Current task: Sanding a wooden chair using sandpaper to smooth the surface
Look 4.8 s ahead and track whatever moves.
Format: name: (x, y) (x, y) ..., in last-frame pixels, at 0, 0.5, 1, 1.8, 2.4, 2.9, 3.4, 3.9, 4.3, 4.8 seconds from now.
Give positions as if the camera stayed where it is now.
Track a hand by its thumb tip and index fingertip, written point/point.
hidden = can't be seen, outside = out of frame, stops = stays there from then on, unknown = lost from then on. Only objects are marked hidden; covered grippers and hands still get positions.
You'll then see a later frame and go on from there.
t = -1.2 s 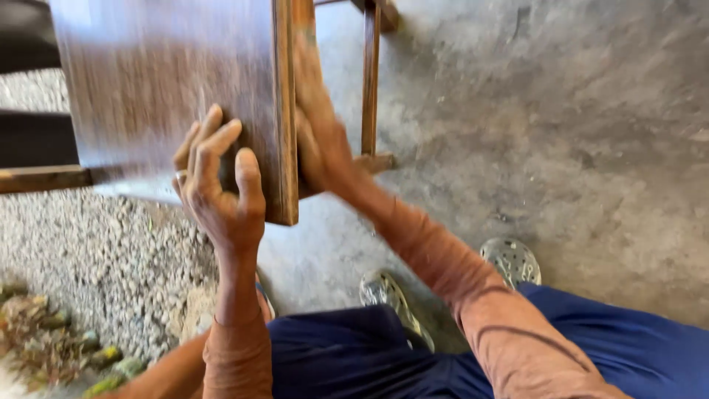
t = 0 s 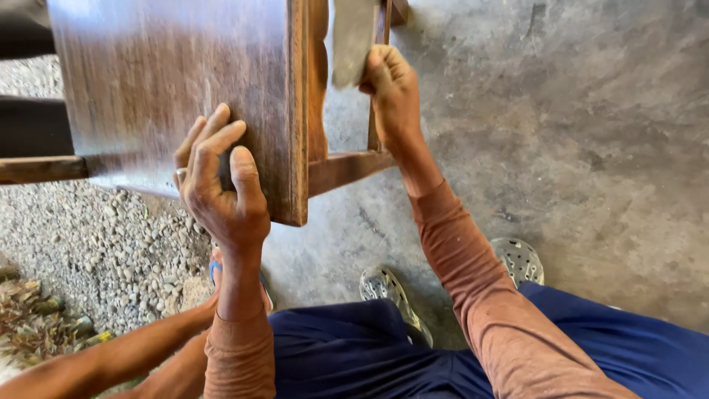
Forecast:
folded piece of sandpaper: (352, 42) (356, 48) (338, 57) (345, 181) (338, 190) (331, 198) (320, 164) (321, 167) (348, 156) (376, 154)
left hand: (244, 157)/(250, 133) (242, 155)/(249, 135) (244, 158)/(252, 137) (249, 160)/(232, 131) (235, 177)/(226, 145) (250, 170)/(242, 143) (247, 171)/(239, 146) (261, 169)/(248, 140) (271, 177)/(259, 134) (276, 176)/(271, 135)
right hand: (370, 60)/(363, 69) (365, 85)/(355, 64) (333, 78)/(340, 64) (314, 108)/(302, 90) (320, 194)/(306, 167) (324, 189)/(327, 149) (306, 219)/(317, 168) (314, 206)/(315, 172) (331, 191)/(337, 163) (364, 174)/(369, 149)

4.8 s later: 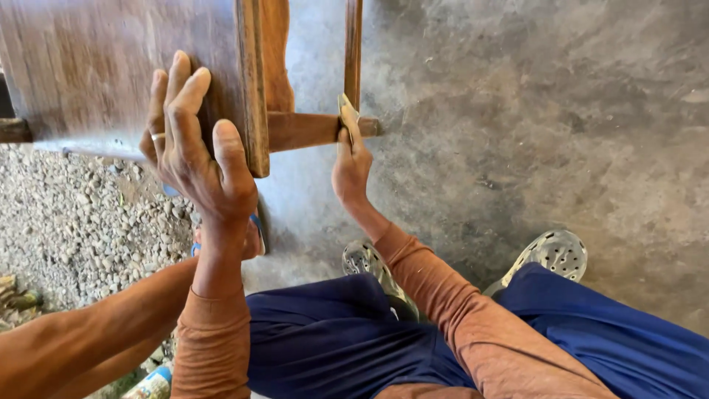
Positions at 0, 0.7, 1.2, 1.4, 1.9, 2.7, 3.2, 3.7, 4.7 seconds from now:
folded piece of sandpaper: (348, 113) (360, 124) (352, 116) (363, 109) (365, 107) (373, 108) (370, 111) (363, 121) (384, 119)
right hand: (336, 137)/(340, 108) (349, 139)/(353, 116) (348, 135)/(352, 109) (360, 124)/(361, 105) (366, 117)/(367, 101) (370, 118)/(367, 107) (367, 119)/(366, 101) (353, 137)/(353, 123) (380, 127)/(378, 121)

